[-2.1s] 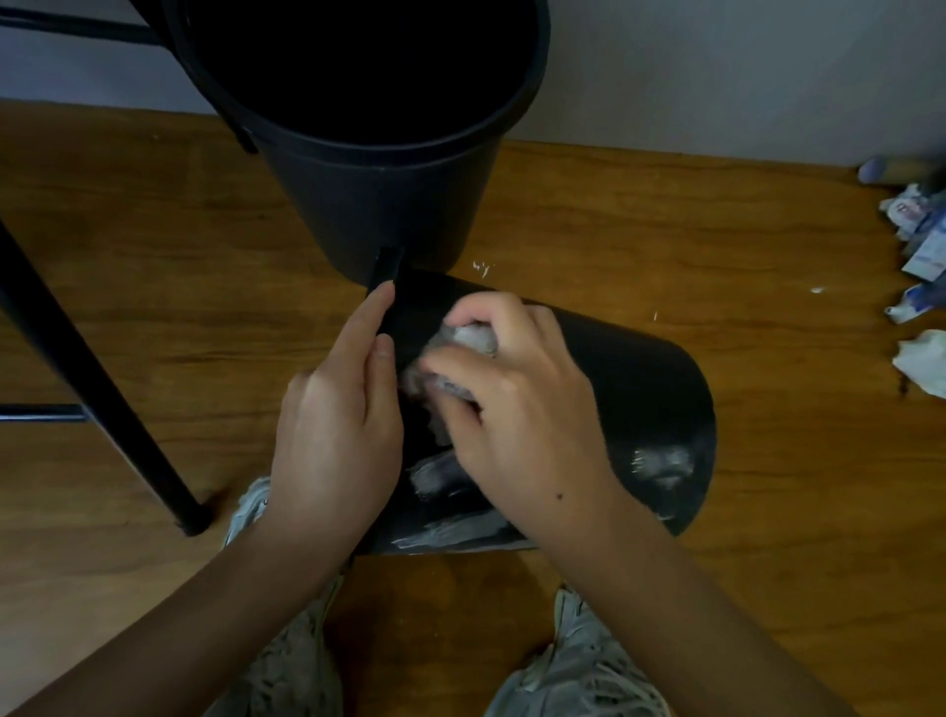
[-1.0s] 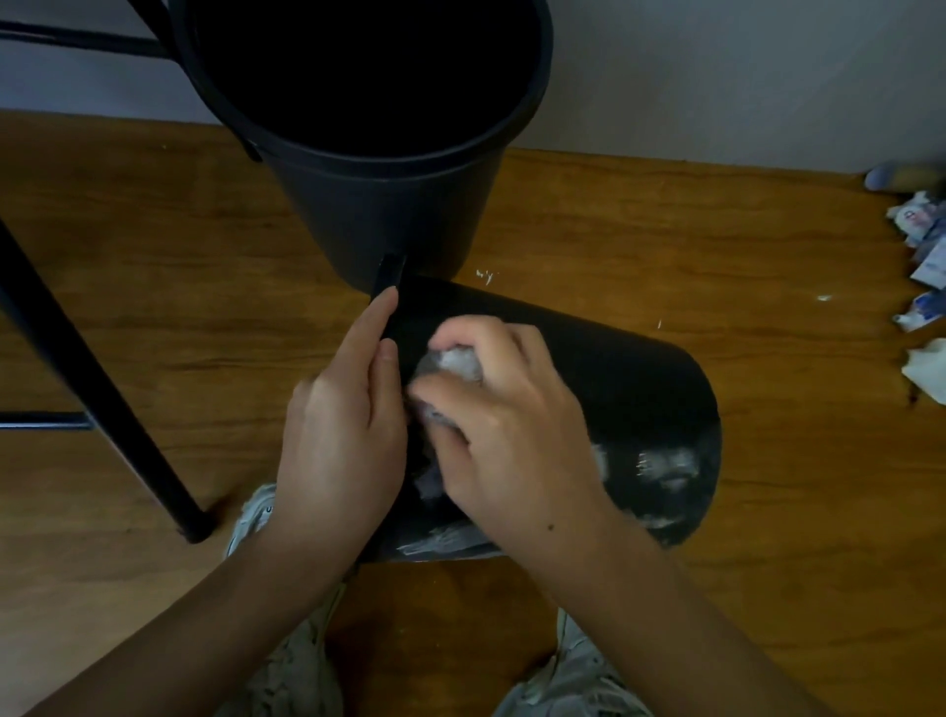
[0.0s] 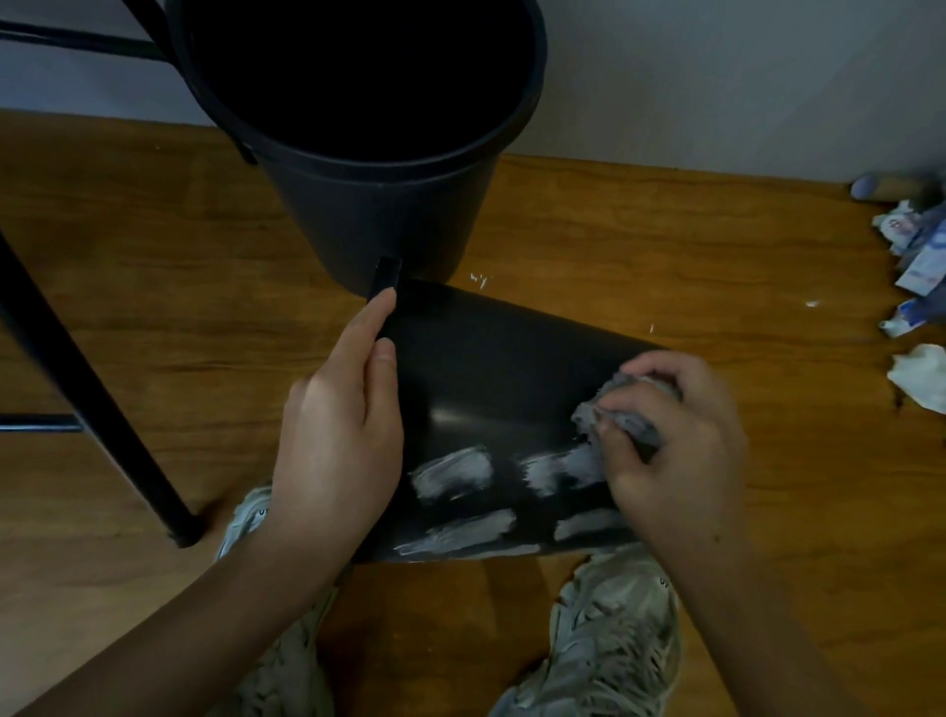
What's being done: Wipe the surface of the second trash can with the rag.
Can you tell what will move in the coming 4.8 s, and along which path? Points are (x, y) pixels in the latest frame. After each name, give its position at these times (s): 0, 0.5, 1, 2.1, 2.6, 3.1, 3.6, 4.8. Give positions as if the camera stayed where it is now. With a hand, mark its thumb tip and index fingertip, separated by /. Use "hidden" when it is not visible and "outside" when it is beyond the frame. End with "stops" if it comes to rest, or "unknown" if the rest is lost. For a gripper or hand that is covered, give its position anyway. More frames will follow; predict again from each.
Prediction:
black trash can with white smears: (522, 430) (491, 428) (490, 404) (485, 423) (486, 426) stops
crumpled gray rag: (621, 414) (594, 394) (641, 354) (622, 380) (644, 404) (616, 379) (643, 425) (625, 394)
left hand: (390, 343)/(394, 282) (352, 344)/(365, 285) (360, 339)/(355, 268) (349, 312)/(361, 260) (348, 317)/(360, 268) (345, 322)/(354, 270) (346, 327)/(358, 274) (344, 328)/(361, 276)
right hand: (598, 427)/(599, 411) (577, 397)/(573, 377) (631, 332)/(628, 327) (612, 363)/(609, 356) (629, 394)/(624, 386) (608, 378)/(599, 372) (627, 421)/(618, 413) (619, 377)/(612, 371)

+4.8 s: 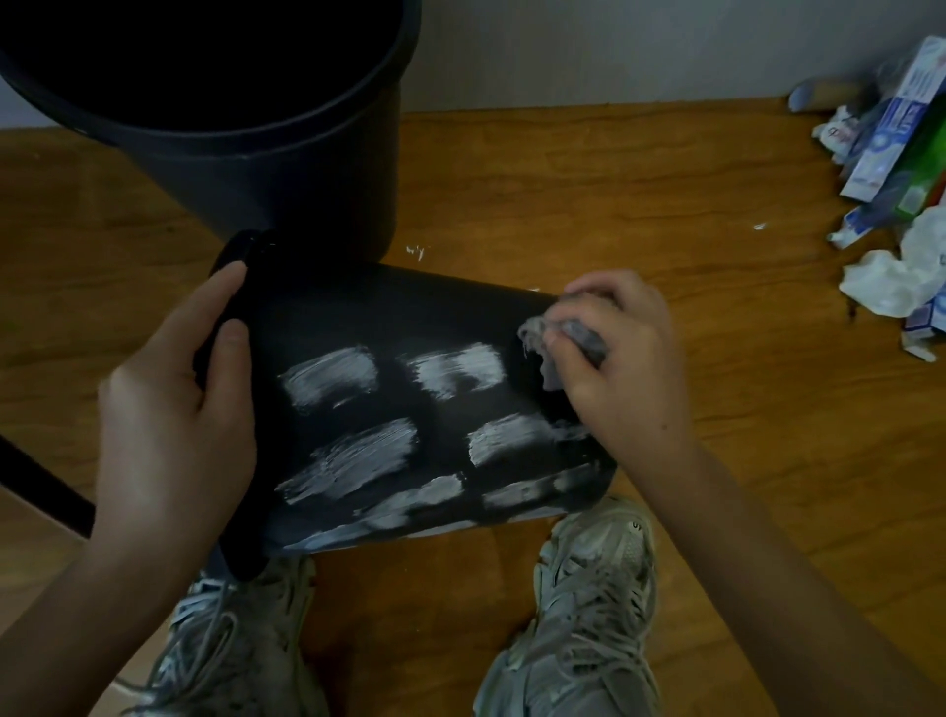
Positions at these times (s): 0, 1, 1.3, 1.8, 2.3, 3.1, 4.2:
black trash can with white smears: (414, 408) (427, 404) (426, 403) (429, 406) (427, 406) (429, 405) (440, 407)
crumpled gray rag: (559, 346) (519, 354) (504, 371) (448, 363) (499, 394) (532, 391) (398, 321)
left hand: (231, 322)/(243, 261) (253, 331)/(257, 266) (252, 328)/(256, 263) (251, 335)/(258, 270) (249, 338)/(250, 273) (248, 335)/(252, 270) (254, 325)/(250, 262)
right hand: (549, 329)/(544, 324) (511, 338)/(507, 326) (488, 364)/(481, 355) (442, 365)/(440, 353) (490, 394)/(481, 387) (517, 394)/(510, 384) (384, 323)/(387, 299)

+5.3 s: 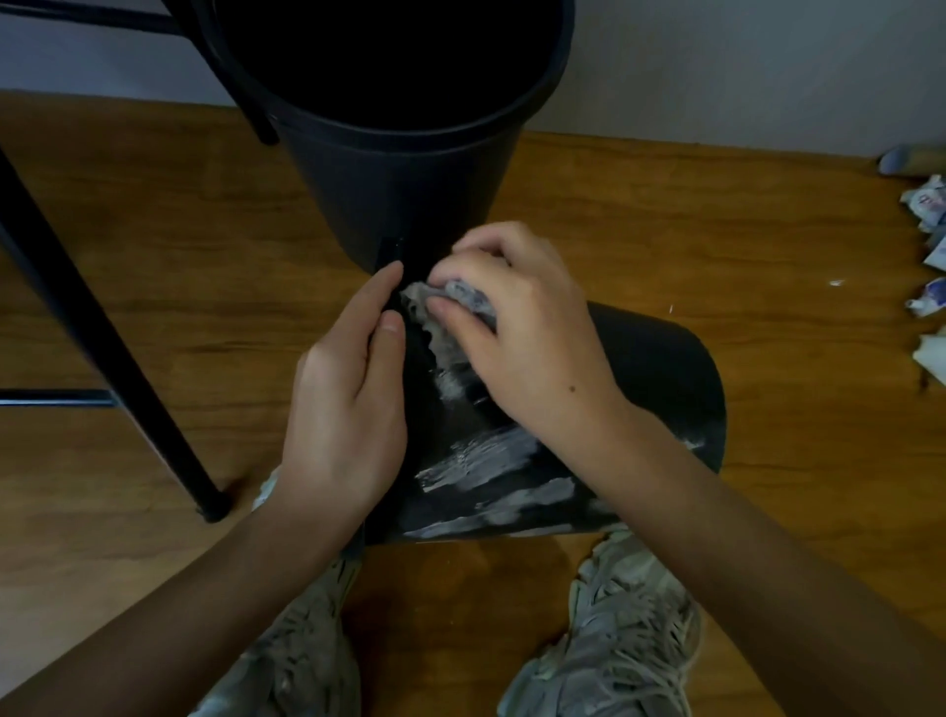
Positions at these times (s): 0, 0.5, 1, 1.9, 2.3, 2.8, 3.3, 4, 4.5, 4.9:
black trash can with white smears: (535, 414) (531, 408) (538, 401) (541, 403) (542, 402) (543, 408) (544, 409) (541, 401) (512, 400) (518, 401)
crumpled gray rag: (449, 310) (462, 376) (521, 365) (503, 356) (494, 352) (486, 386) (481, 350) (531, 324) (671, 366) (648, 330)
left hand: (395, 309)/(408, 256) (385, 314)/(405, 259) (398, 305)/(408, 254) (401, 309)/(411, 259) (405, 304)/(414, 253) (403, 318)/(413, 261) (405, 320)/(418, 263) (400, 325)/(403, 267) (371, 249)/(382, 217) (398, 320)/(375, 267)
right hand: (438, 298)/(439, 280) (450, 384)/(454, 369) (505, 362)/(507, 350) (496, 349)/(498, 337) (490, 346)/(489, 334) (480, 370)/(483, 357) (473, 349)/(477, 329) (529, 307)/(527, 295) (667, 351)/(667, 339) (652, 314)/(652, 305)

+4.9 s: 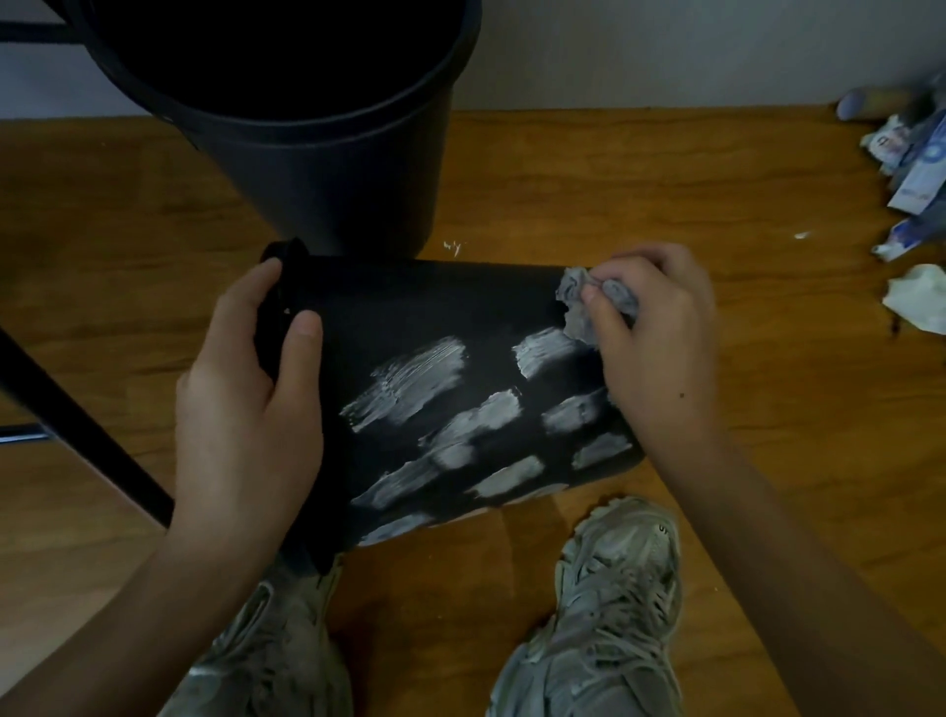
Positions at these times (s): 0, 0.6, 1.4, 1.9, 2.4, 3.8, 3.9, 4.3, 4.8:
black trash can with white smears: (461, 390) (461, 378) (447, 396) (444, 392) (441, 396) (437, 391) (439, 391) (437, 394) (436, 400)
crumpled gray rag: (593, 303) (604, 323) (543, 380) (502, 331) (504, 348) (516, 368) (528, 372) (549, 346) (564, 349)
left hand: (315, 320)/(290, 266) (294, 314)/(285, 250) (271, 299)/(269, 248) (271, 281)/(269, 227) (262, 299)/(260, 245) (268, 288)/(273, 236) (270, 292)/(275, 240) stops
right hand: (594, 286)/(595, 277) (605, 303)/(606, 298) (536, 361)/(532, 349) (505, 320)/(504, 310) (500, 346)/(499, 336) (512, 354)/(507, 342) (520, 351)/(517, 343) (550, 332)/(548, 322) (564, 339)/(560, 330)

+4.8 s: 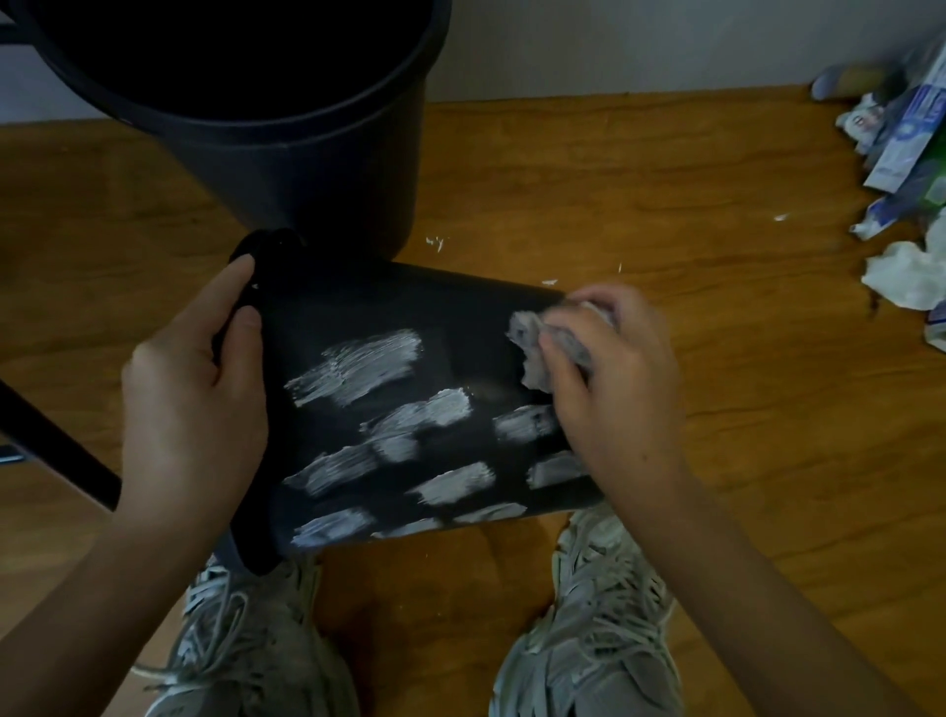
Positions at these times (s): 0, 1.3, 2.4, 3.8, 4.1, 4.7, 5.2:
crumpled gray rag: (551, 343) (410, 347) (336, 380) (310, 356) (371, 392) (300, 322) (293, 302)
left hand: (247, 305)/(248, 251) (249, 306)/(238, 248) (246, 312)/(245, 250) (244, 311)/(251, 249) (236, 309)/(239, 247) (249, 336)/(255, 273) (245, 323)/(249, 263)
right hand: (551, 333)/(547, 325) (399, 337)/(405, 317) (337, 380)/(335, 356) (302, 363)/(302, 355) (367, 388)/(361, 390) (277, 316)/(288, 313) (270, 291)/(272, 290)

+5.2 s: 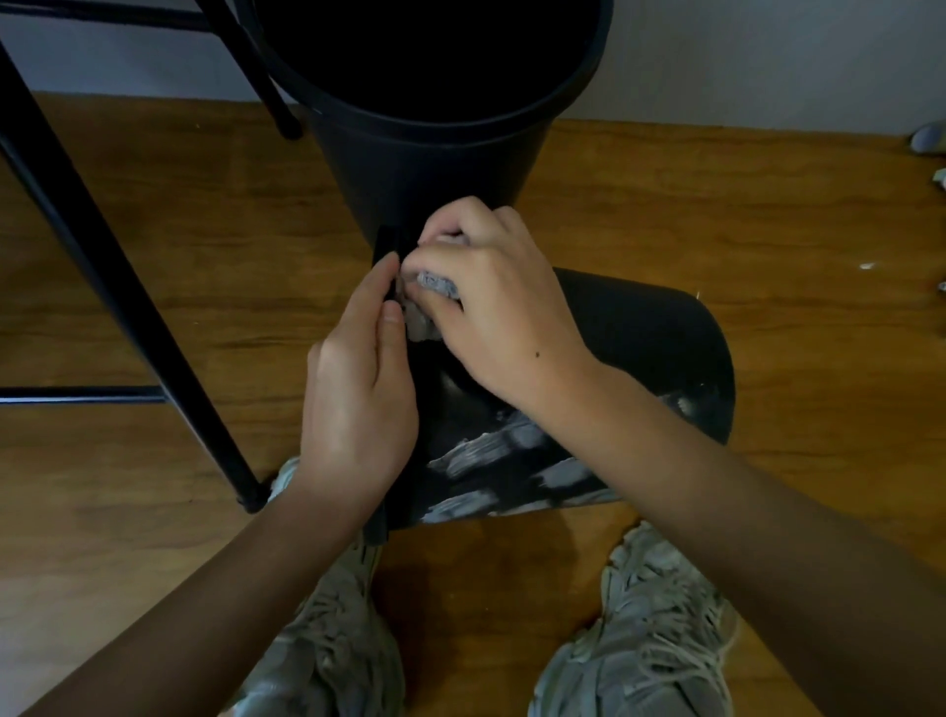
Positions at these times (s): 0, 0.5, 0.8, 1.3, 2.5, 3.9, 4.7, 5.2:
black trash can with white smears: (544, 389) (548, 387) (550, 385) (552, 365) (523, 390) (520, 392) (516, 394) (526, 395)
crumpled gray rag: (432, 290) (593, 335) (700, 350) (688, 316) (622, 377) (607, 334) (597, 323) (653, 336)
left hand: (398, 303)/(402, 249) (396, 320)/(396, 259) (399, 312)/(402, 257) (433, 343)/(415, 271) (383, 285)/(387, 237) (372, 294)/(377, 243) (364, 286)/(368, 237) (373, 291)/(395, 244)
right hand: (416, 278)/(414, 277) (585, 328)/(581, 314) (695, 337)/(691, 327) (691, 301)/(686, 294) (617, 364)/(611, 353) (613, 320)/(610, 314) (605, 304)/(603, 300) (663, 321)/(658, 314)

